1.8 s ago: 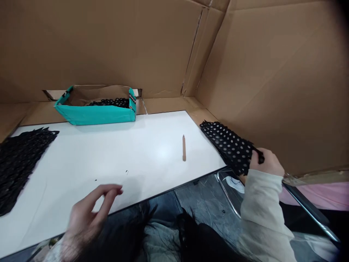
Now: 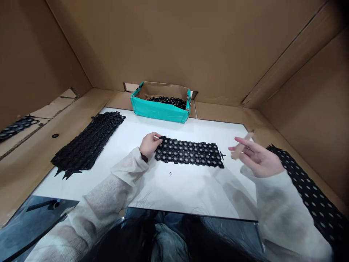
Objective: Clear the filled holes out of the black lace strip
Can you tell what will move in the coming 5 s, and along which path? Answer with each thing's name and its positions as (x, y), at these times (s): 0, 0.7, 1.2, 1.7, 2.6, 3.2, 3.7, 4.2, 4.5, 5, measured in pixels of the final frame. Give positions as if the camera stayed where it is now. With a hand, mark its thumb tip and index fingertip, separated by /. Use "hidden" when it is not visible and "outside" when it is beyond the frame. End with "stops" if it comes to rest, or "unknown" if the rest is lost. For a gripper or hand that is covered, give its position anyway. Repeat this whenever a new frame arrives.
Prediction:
pointed wooden stick: (242, 146) (185, 146) (180, 144) (182, 142) (181, 148) (185, 145) (181, 152) (187, 146) (184, 149) (181, 151)
left hand: (162, 141)/(162, 139) (162, 141)/(160, 139) (162, 141)/(162, 139) (162, 140)/(162, 138) (162, 144)/(160, 141) (163, 147)/(160, 147) (159, 148)/(155, 151) (160, 145)/(157, 147) (161, 155)/(156, 156) (159, 153)/(156, 155)
right hand: (238, 153)/(234, 143) (175, 142)/(179, 144) (172, 141)/(174, 144) (176, 136)/(178, 140) (168, 145)/(172, 147) (172, 142)/(176, 144) (166, 150)/(172, 151) (173, 142)/(177, 145) (170, 151)/(175, 149) (166, 150)/(171, 152)

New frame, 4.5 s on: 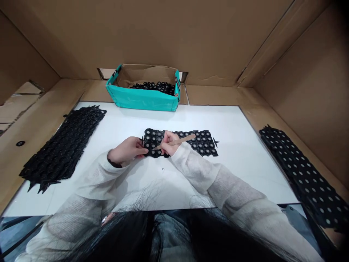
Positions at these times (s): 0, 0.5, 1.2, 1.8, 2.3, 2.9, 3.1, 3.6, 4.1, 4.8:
pointed wooden stick: (176, 142) (172, 145) (168, 144) (175, 134) (176, 136) (181, 130) (179, 139) (177, 141) (175, 136) (178, 145)
left hand: (151, 151)/(146, 152) (149, 149)/(146, 151) (149, 147)/(145, 148) (153, 132)/(151, 131) (151, 131)/(152, 129) (151, 132)/(151, 129) (155, 135)/(154, 135) (152, 137)/(149, 137) (153, 136)/(149, 138) (153, 148)/(149, 148)
right hand: (161, 145)/(166, 143) (155, 145)/(161, 146) (153, 142)/(160, 145) (162, 129)/(167, 131) (162, 131)/(167, 134) (167, 126)/(172, 130) (164, 133)/(171, 136) (161, 137)/(167, 139) (161, 132)/(167, 136) (162, 143)/(168, 144)

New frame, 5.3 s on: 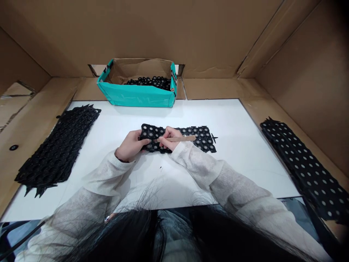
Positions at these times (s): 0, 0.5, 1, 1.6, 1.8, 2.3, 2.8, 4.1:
pointed wooden stick: (176, 139) (176, 135) (177, 139) (176, 139) (170, 145) (180, 134) (179, 134) (184, 133)
left hand: (152, 141)/(149, 140) (151, 140)/(148, 138) (152, 147)/(148, 148) (150, 144)/(147, 146) (150, 144)/(146, 148) (154, 141)/(149, 143) (153, 129)/(151, 129) (154, 129)/(152, 126)
right hand: (158, 137)/(165, 139) (159, 133)/(165, 136) (159, 142)/(165, 141) (156, 140)/(164, 141) (153, 143)/(160, 145) (164, 128)/(171, 132) (166, 128)/(170, 131) (171, 125)/(174, 129)

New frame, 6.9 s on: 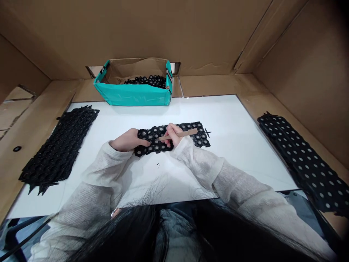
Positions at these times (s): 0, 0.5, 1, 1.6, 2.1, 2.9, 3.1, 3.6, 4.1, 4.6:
pointed wooden stick: (178, 135) (176, 138) (177, 133) (183, 123) (174, 130) (184, 125) (179, 126) (178, 124) (179, 126) (172, 127)
left hand: (151, 143)/(149, 140) (151, 140)/(151, 132) (153, 134)/(151, 131) (150, 140)/(148, 139) (150, 144)/(146, 145) (148, 144)/(145, 142) (150, 136)/(148, 136) (150, 128)/(148, 127) (151, 126)/(148, 126) (154, 127)/(155, 125)
right hand: (167, 124)/(168, 135) (161, 130)/(167, 137) (166, 120)/(165, 131) (165, 128)/(169, 128) (159, 140)/(163, 137) (167, 127)/(171, 129) (162, 128)/(167, 129) (165, 121)/(168, 122) (165, 125)/(169, 126) (161, 125)/(165, 127)

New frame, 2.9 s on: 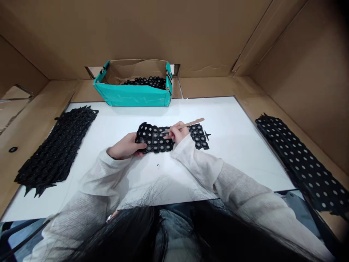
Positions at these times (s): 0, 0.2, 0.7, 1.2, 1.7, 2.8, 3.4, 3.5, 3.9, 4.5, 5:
pointed wooden stick: (183, 126) (178, 127) (178, 125) (178, 127) (171, 128) (171, 130) (179, 130) (179, 130) (173, 135) (178, 134) (172, 136)
left hand: (148, 145)/(144, 143) (150, 137)/(147, 137) (149, 129)/(148, 128) (151, 127)/(148, 127) (154, 128)/(154, 127) (152, 128)/(151, 127) (148, 128)/(147, 126) (147, 128)/(147, 126) (150, 127)/(150, 125) (147, 127)/(146, 124) (150, 126)/(147, 126)
right hand: (166, 128)/(171, 130) (162, 129)/(167, 130) (165, 122)/(168, 123) (165, 126)/(169, 127) (161, 126)/(164, 128) (159, 130)/(163, 132) (163, 132)/(169, 132) (164, 133)/(169, 133) (159, 137)/(164, 138) (162, 139)/(168, 138) (158, 141)/(164, 141)

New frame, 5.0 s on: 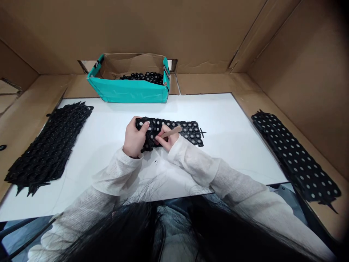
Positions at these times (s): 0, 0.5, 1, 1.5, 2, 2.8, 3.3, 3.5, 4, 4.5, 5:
pointed wooden stick: (170, 132) (178, 121) (178, 125) (185, 121) (180, 126) (184, 122) (183, 130) (181, 133) (174, 137) (183, 132) (184, 129)
left hand: (147, 123)/(144, 123) (152, 128)/(144, 126) (150, 128)/(149, 130) (148, 127)/(147, 129) (155, 134)/(151, 131) (154, 130)/(151, 127) (154, 138)/(152, 133) (152, 136)/(149, 135) (153, 133)/(153, 133) (153, 137)/(154, 132) (142, 127)/(147, 127)
right hand: (155, 137)/(161, 138) (165, 118)/(171, 121) (163, 124)/(168, 126) (169, 120)/(174, 122) (165, 127)/(170, 128) (168, 121)/(175, 124) (166, 133)/(172, 132) (165, 134)/(171, 134) (159, 136)/(165, 137) (166, 133)/(173, 132) (168, 132)/(173, 131)

